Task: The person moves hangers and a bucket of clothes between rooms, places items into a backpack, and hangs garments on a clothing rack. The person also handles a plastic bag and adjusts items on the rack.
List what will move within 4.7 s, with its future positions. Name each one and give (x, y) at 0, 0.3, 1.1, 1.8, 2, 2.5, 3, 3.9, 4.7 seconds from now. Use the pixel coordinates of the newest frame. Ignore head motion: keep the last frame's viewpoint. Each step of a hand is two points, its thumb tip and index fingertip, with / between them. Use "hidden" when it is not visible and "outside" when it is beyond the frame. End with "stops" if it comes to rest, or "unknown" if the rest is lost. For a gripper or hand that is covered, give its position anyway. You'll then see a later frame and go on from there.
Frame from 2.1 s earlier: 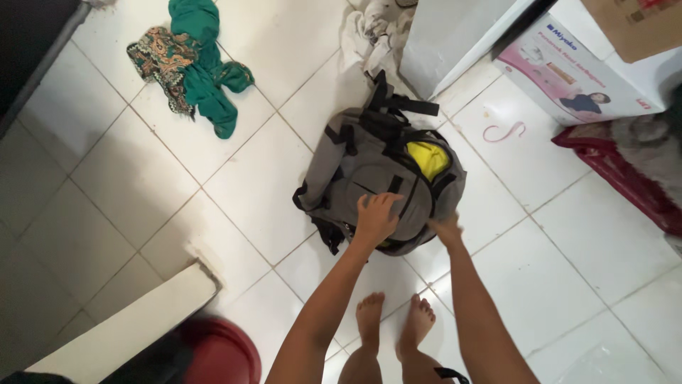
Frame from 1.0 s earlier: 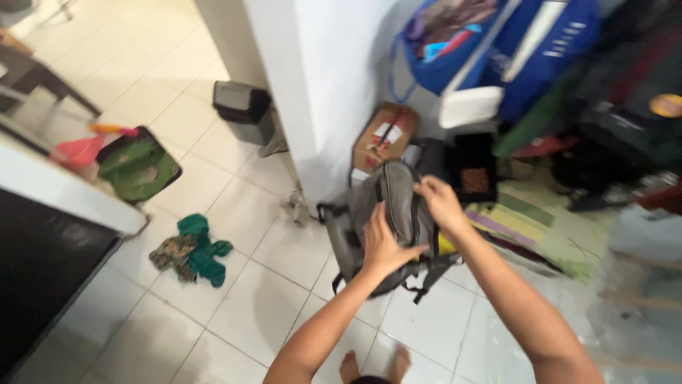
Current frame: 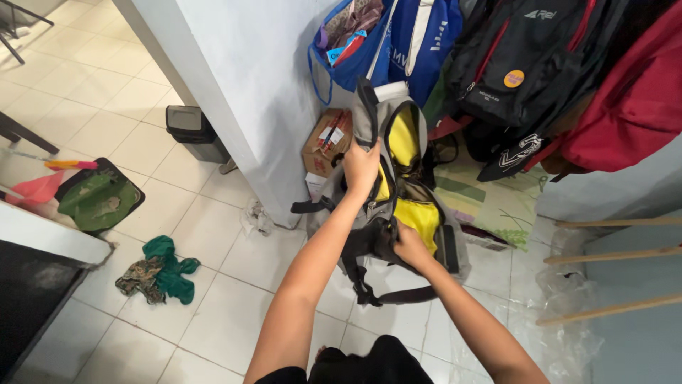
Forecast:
gray backpack with yellow lining: (394, 197) (381, 206) (365, 249) (354, 242) (364, 248) (391, 241) (386, 239) (353, 239) (527, 250)
left hand: (378, 139)/(360, 135) (388, 182)/(377, 157) (386, 221)/(391, 202) (344, 215)/(347, 203) (327, 219)/(329, 192) (401, 209)/(398, 198) (409, 181)/(399, 172) (381, 204)/(370, 205) (556, 198)/(555, 176)
right hand: (390, 237)/(388, 218) (397, 211)/(405, 195) (408, 221)/(405, 210) (449, 183)/(462, 174) (446, 182)/(457, 178) (400, 194)/(412, 191) (456, 182)/(465, 178) (388, 191)/(388, 186) (572, 200)/(580, 175)

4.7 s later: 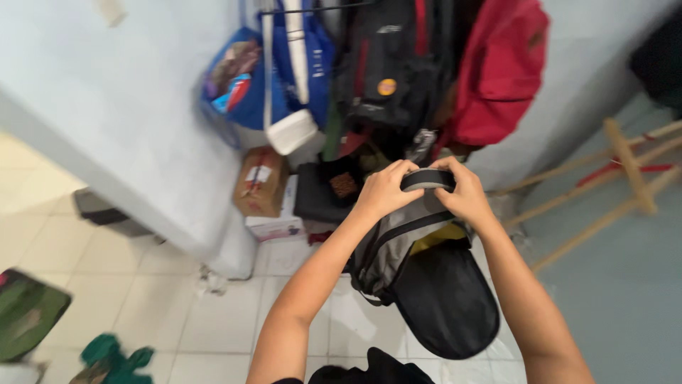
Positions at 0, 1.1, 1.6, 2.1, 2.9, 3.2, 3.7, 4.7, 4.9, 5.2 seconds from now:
gray backpack with yellow lining: (413, 245) (496, 124) (485, 146) (522, 159) (517, 164) (522, 158) (490, 183) (433, 227) (460, 236) (517, 256)
left hand: (421, 192)/(414, 172) (501, 109)/(498, 94) (507, 98)/(499, 84) (524, 139)/(513, 128) (493, 130)/(487, 130) (483, 128)/(481, 127) (466, 134)/(459, 135) (372, 193)/(369, 199) (411, 193)/(405, 190) (496, 215)/(499, 198)
right hand: (436, 188)/(434, 165) (518, 179)/(513, 174) (500, 181)/(500, 190) (513, 138)/(514, 147) (531, 147)/(535, 140) (538, 145)/(542, 133) (494, 149)/(498, 141) (464, 189)/(479, 191) (494, 187)/(510, 192) (530, 214)/(535, 209)

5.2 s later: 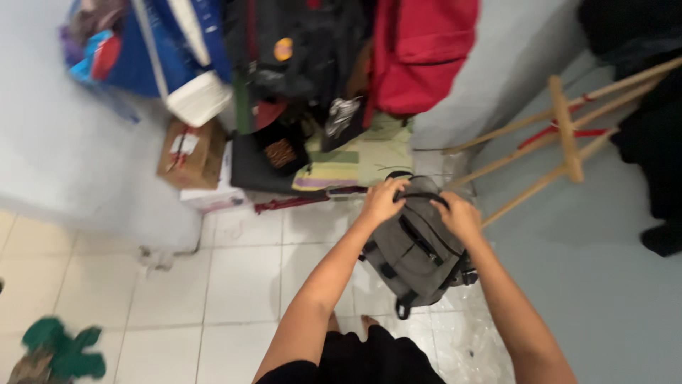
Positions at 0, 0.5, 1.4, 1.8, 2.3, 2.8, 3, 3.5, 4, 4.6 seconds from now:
gray backpack with yellow lining: (418, 245) (471, 218) hidden hidden hidden hidden hidden hidden hidden hidden
left hand: (403, 201)/(406, 182) (460, 194)/(475, 169) (22, 328)/outside outside outside unknown
right hand: (433, 202)/(440, 195) (488, 175)/(507, 155) (54, 283)/(11, 253) outside outside outside unknown

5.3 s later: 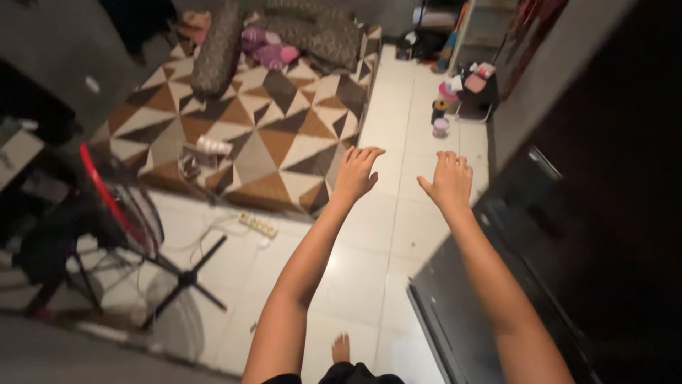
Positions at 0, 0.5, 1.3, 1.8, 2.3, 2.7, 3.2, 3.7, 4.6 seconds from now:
black plastic bag: (405, 45) (405, 45) (405, 45) (405, 45) (405, 45) (405, 73) (387, 34) (345, 19) (321, 103)
left hand: (375, 172)/(383, 149) (385, 130)/(394, 107) (377, 86)/(381, 64) (385, 92)/(386, 75) (389, 112)/(391, 100) (392, 128)/(395, 119) (371, 108)/(367, 121) (321, 72)/(319, 81) (308, 156)/(304, 161)
right hand: (421, 178)/(440, 153) (439, 143)/(458, 119) (425, 93)/(439, 74) (422, 96)/(433, 80) (409, 117)/(416, 103) (411, 133)/(410, 127) (396, 96)/(395, 94) (350, 47)/(346, 51) (277, 150)/(276, 158)

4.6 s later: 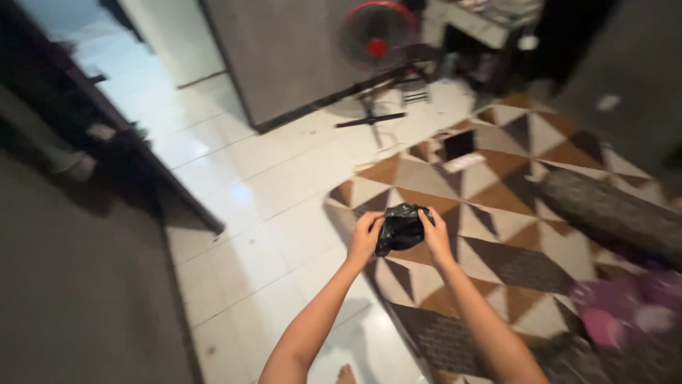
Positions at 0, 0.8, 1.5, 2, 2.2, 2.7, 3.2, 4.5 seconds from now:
dark brown wooden door: (96, 123) (96, 123) (96, 123) (96, 123) (96, 123) (96, 123) (96, 123) (184, 203)
black plastic bag: (402, 228) (290, 156) (172, 104) (103, 47) (76, 35) (73, 6) (183, 119) (236, 83)
left hand: (382, 219)/(382, 215) (282, 149)/(283, 153) (176, 145)/(176, 137) (113, 139)/(104, 130) (97, 153)/(86, 146) (138, 181)/(124, 174) (246, 228)/(237, 233) (292, 130)/(298, 133)
right hand: (420, 211)/(417, 211) (299, 160)/(298, 156) (192, 139)/(176, 127) (120, 119)/(83, 109) (101, 127)/(58, 122) (109, 152)/(71, 163) (169, 309)/(143, 339) (317, 209)/(323, 216)

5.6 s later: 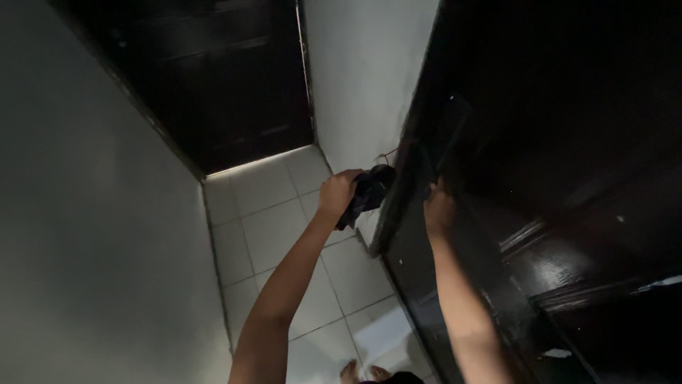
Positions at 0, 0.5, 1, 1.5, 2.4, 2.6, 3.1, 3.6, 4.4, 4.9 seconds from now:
dark brown wooden door: (554, 197) (442, 184) (442, 184) hidden hidden hidden hidden hidden hidden hidden
black plastic bag: (365, 194) (260, 269) outside outside hidden hidden hidden hidden hidden hidden
left hand: (354, 183)/(361, 172) (237, 263)/(241, 248) outside outside unknown
right hand: (431, 190)/(438, 179) (306, 224)/(306, 204) outside outside unknown

